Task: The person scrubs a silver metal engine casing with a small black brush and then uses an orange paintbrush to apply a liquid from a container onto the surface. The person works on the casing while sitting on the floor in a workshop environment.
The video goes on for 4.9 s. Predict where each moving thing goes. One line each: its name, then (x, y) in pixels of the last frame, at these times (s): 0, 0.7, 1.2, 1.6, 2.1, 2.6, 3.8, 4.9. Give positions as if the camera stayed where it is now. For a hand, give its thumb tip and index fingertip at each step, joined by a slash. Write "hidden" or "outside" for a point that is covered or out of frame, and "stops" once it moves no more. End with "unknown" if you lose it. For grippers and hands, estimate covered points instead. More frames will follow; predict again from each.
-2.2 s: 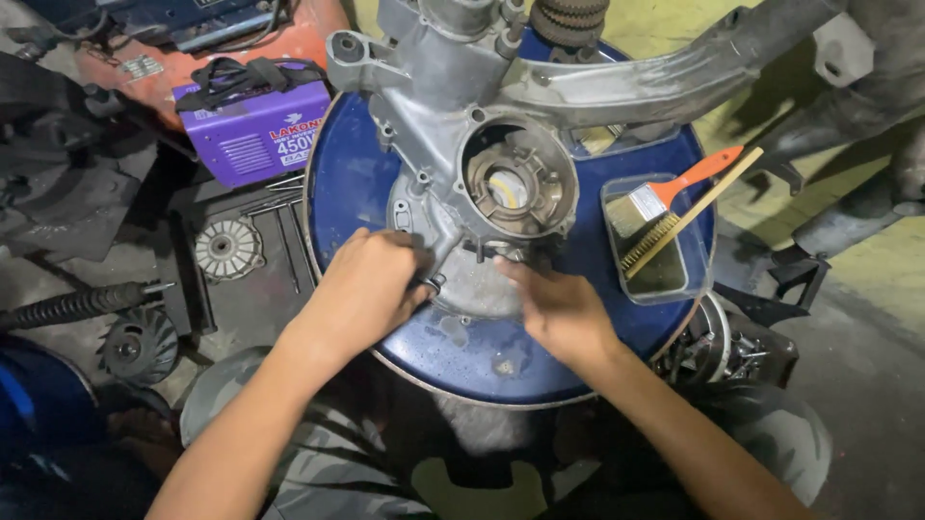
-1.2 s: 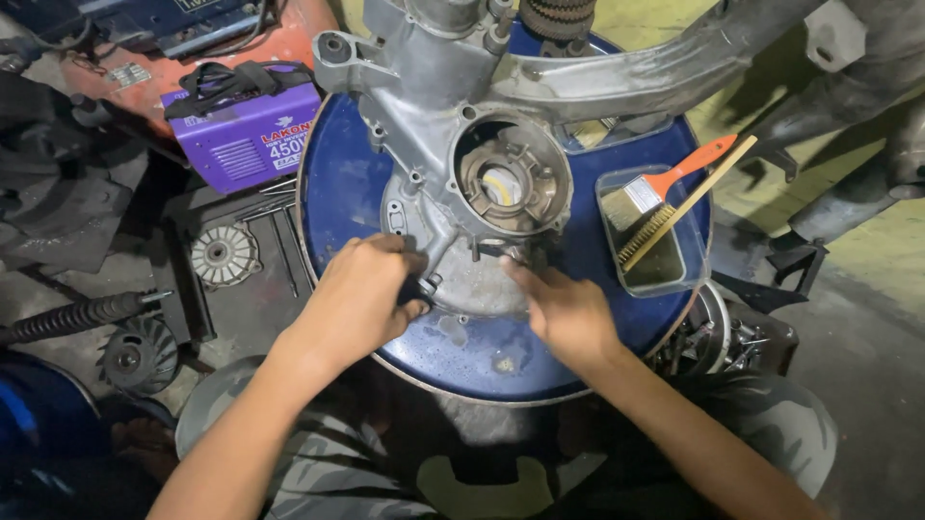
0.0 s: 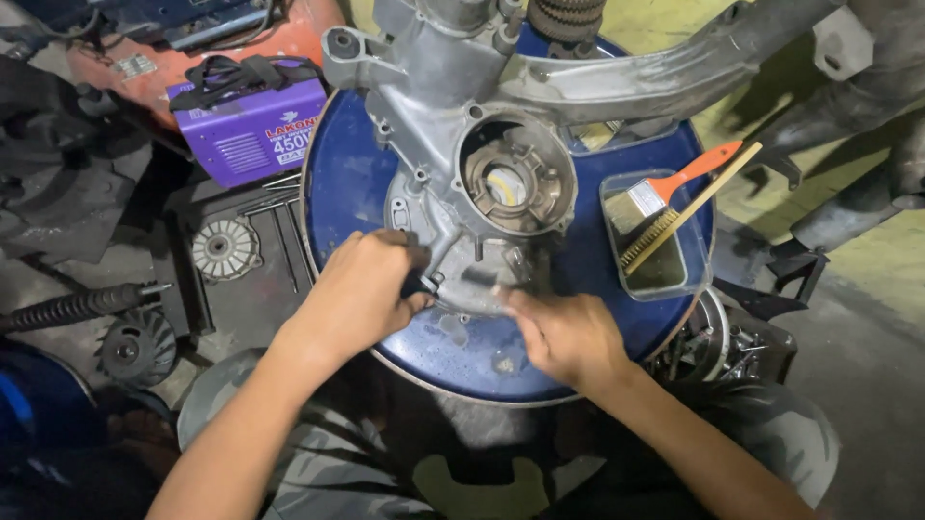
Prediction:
small black brush: (506, 289) (486, 282) (482, 276) (485, 295) (497, 278) (493, 286) (511, 307) (531, 309)
right hand: (515, 314)/(510, 310) (497, 302)/(496, 298) (496, 300)/(486, 296) (501, 311)/(494, 304) (514, 299)/(500, 292) (505, 313)/(502, 311) (527, 331)/(522, 327) (537, 335)/(527, 317)

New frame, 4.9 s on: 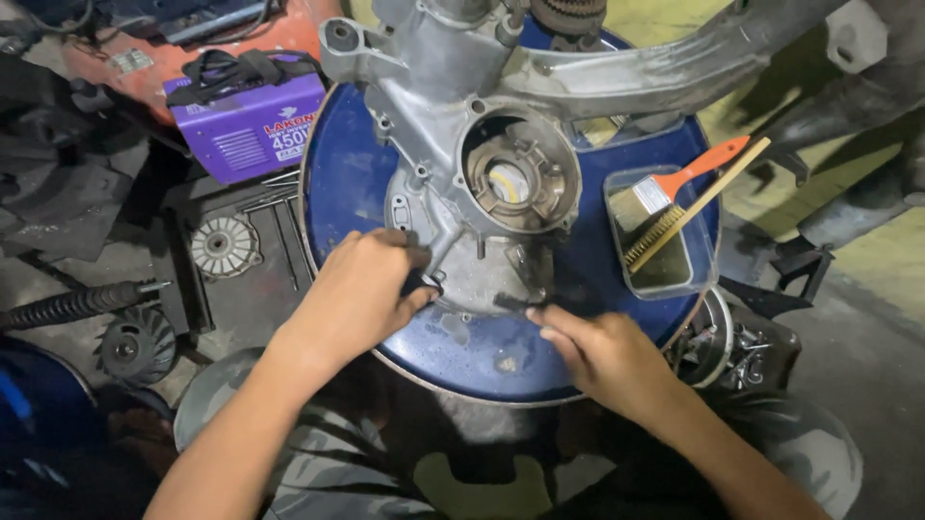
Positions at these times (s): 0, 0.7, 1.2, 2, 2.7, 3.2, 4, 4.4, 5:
small black brush: (535, 309) (552, 326) (558, 322) (549, 320) (565, 306) (563, 316) (545, 289) (539, 282) (537, 282)
right hand: (541, 336)/(531, 317) (546, 353)/(536, 344) (570, 345)/(552, 339) (548, 333)/(534, 333) (569, 321)/(551, 316) (588, 333)/(551, 323) (549, 282)/(537, 278) (540, 272)/(528, 268) (525, 283)/(539, 292)

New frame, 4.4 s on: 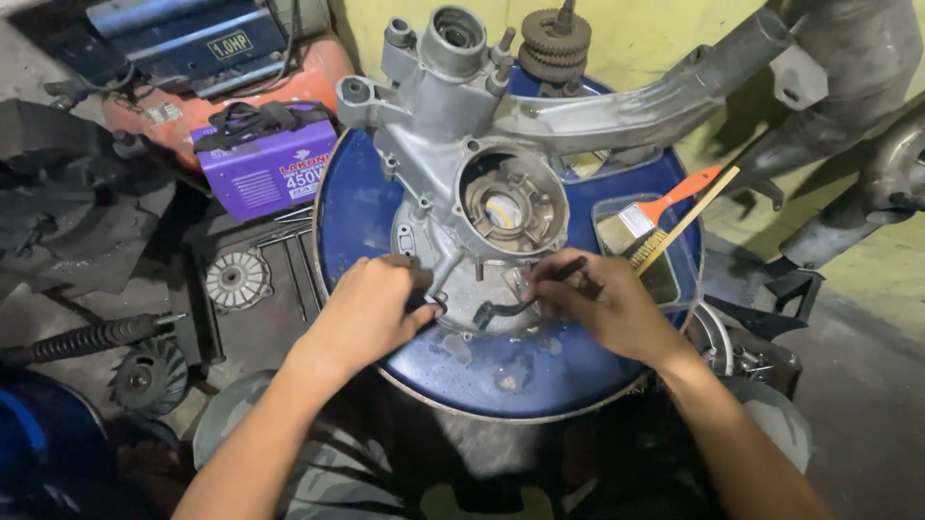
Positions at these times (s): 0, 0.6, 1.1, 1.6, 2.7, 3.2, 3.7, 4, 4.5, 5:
small black brush: (532, 296) (532, 298) (532, 307) (536, 307) (560, 274) (542, 284) (523, 292) (522, 290) (507, 305) (531, 284)
right hand: (533, 287)/(522, 284) (520, 299)/(534, 308) (514, 305)/(519, 314) (525, 297)/(512, 302) (554, 273)/(546, 273) (534, 285)/(528, 283) (516, 288)/(513, 286) (513, 281)/(515, 284) (492, 290)/(508, 294) (524, 299)/(534, 290)

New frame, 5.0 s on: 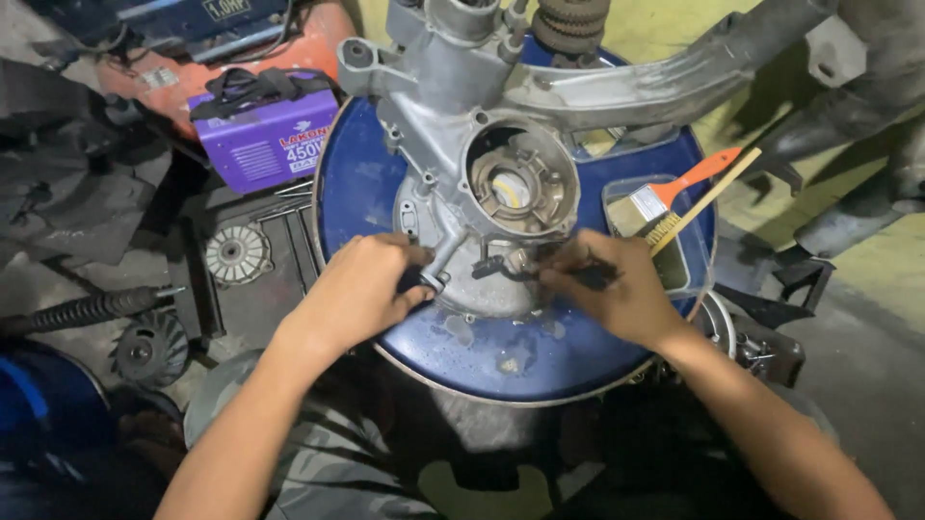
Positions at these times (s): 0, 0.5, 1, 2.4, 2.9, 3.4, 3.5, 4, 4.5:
small black brush: (538, 264) (517, 285) (502, 294) (507, 286) (510, 277) (506, 286) (506, 290) (537, 257) (537, 251)
left hand: (426, 293)/(426, 268) (412, 324)/(417, 276) (417, 319)/(422, 268) stops
right hand: (530, 280)/(540, 270) (564, 301)/(525, 277) (520, 312)/(494, 295) (527, 305)/(493, 285) (535, 304)/(499, 280) (539, 320)/(496, 295) (537, 314)/(495, 291) (563, 297)/(522, 279) (573, 291)/(540, 280)

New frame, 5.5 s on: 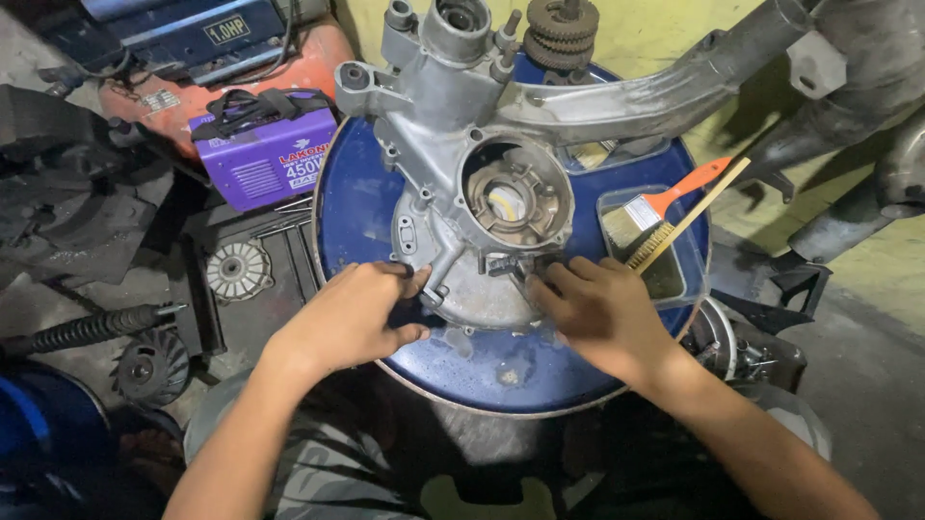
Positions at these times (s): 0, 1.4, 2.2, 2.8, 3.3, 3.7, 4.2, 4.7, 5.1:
small black brush: (535, 264) (556, 257) (716, 223) (734, 212) (556, 202) (565, 200) (589, 220) (725, 222) hidden
right hand: (562, 300)/(535, 288) (554, 263)/(543, 252) (707, 232)/(703, 228) (746, 201)/(756, 189) (566, 185)/(576, 171) (573, 180)/(581, 169) (592, 211)/(602, 196) (706, 239)/(713, 232) (720, 190)/(760, 214)

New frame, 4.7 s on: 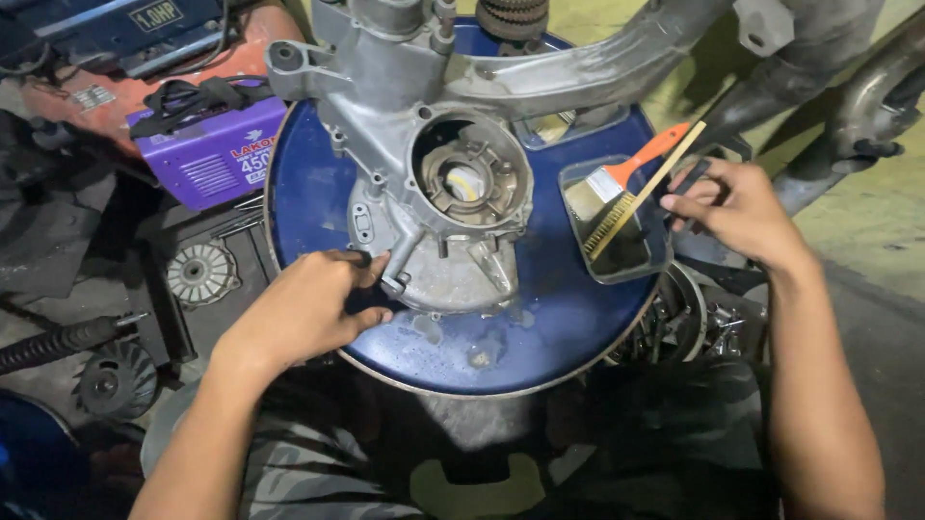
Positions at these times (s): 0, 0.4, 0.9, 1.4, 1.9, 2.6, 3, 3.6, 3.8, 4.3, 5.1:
orange paintbrush: (622, 173) (622, 173) (622, 173) (595, 167) (585, 202) (397, 319) (402, 371) (387, 309) (380, 312) (404, 302) (405, 340)
wooden-handled wire brush: (646, 191) (646, 191) (636, 193) (617, 195) stops
left hand: (386, 316)/(379, 273) (389, 317)/(378, 273) (382, 321)/(380, 258) (387, 318)/(374, 269) (375, 305)/(377, 261) (332, 289)/(329, 269) (351, 299)/(341, 268) (349, 299)/(341, 267) (353, 300)/(345, 269) (355, 303)/(344, 269) (362, 306)/(353, 271)
right hand: (665, 206)/(672, 198) (677, 155)/(716, 177) (653, 157)/(657, 118) (644, 137)/(648, 120) (646, 163)/(643, 170) (456, 290)/(442, 282) (464, 363)/(432, 372) (462, 279)/(465, 275) (463, 262)/(464, 271) (477, 288)/(461, 278) (476, 345)/(445, 344)

